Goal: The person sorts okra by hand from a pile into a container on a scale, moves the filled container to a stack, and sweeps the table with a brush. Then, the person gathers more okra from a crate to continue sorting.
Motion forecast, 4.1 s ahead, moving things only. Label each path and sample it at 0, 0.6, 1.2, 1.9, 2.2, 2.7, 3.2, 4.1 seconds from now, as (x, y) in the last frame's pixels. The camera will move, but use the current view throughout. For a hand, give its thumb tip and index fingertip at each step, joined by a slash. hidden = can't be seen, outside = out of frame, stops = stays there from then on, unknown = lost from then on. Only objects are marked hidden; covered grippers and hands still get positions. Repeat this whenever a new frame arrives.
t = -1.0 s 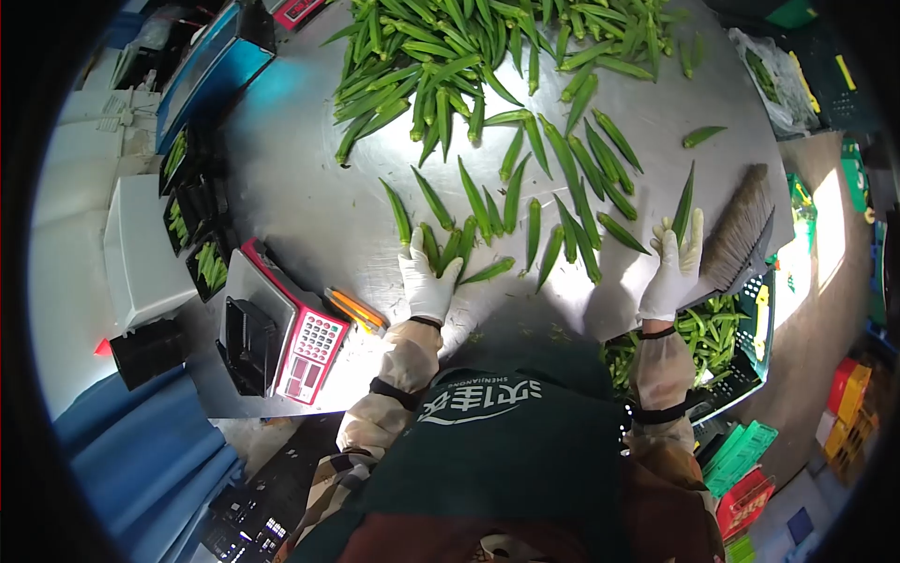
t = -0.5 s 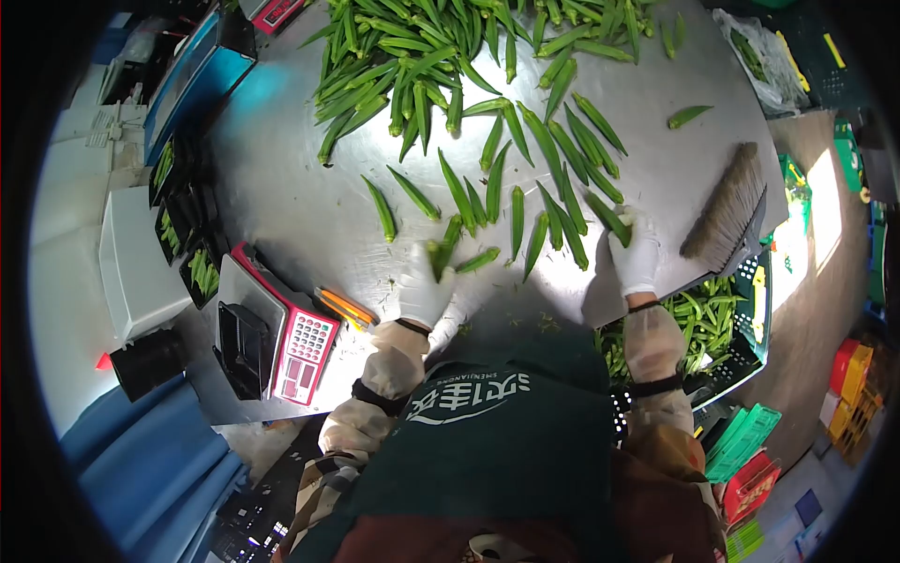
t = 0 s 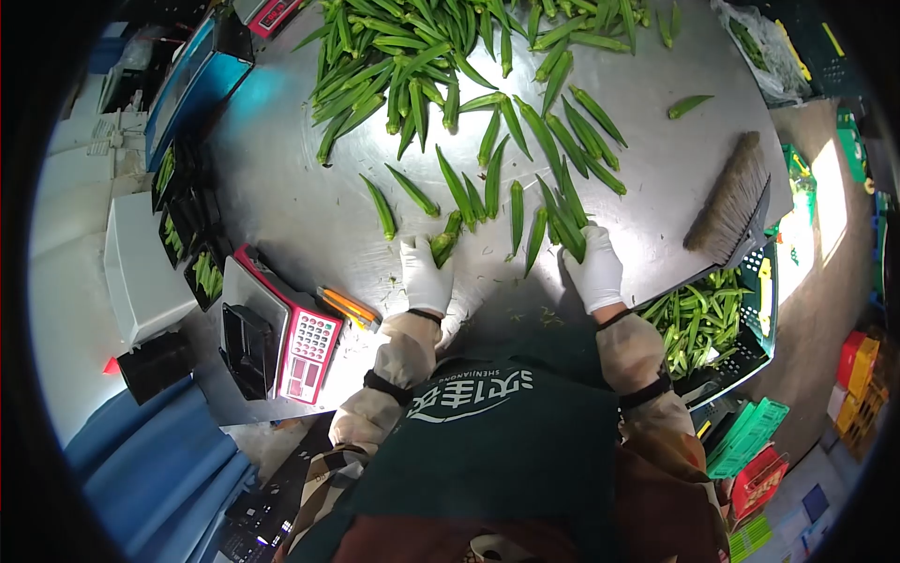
bunch of green okra pods: (444, 241) (464, 171) (502, 191) (404, 279) (267, 330) (242, 358) stops
left hand: (447, 256)/(433, 239) (466, 194)/(445, 174) (490, 216)/(472, 192) (379, 292)/(427, 245) (242, 363)/(271, 286) (230, 371)/(213, 347) (226, 395)/(218, 386) (239, 375)/(231, 372)
right hand: (566, 251)/(581, 229) (568, 197)/(583, 185) (540, 236)/(557, 209) (433, 337)/(429, 277) (449, 313)/(440, 284) (447, 318)/(444, 296) (482, 297)/(481, 287) (482, 278)/(485, 280)

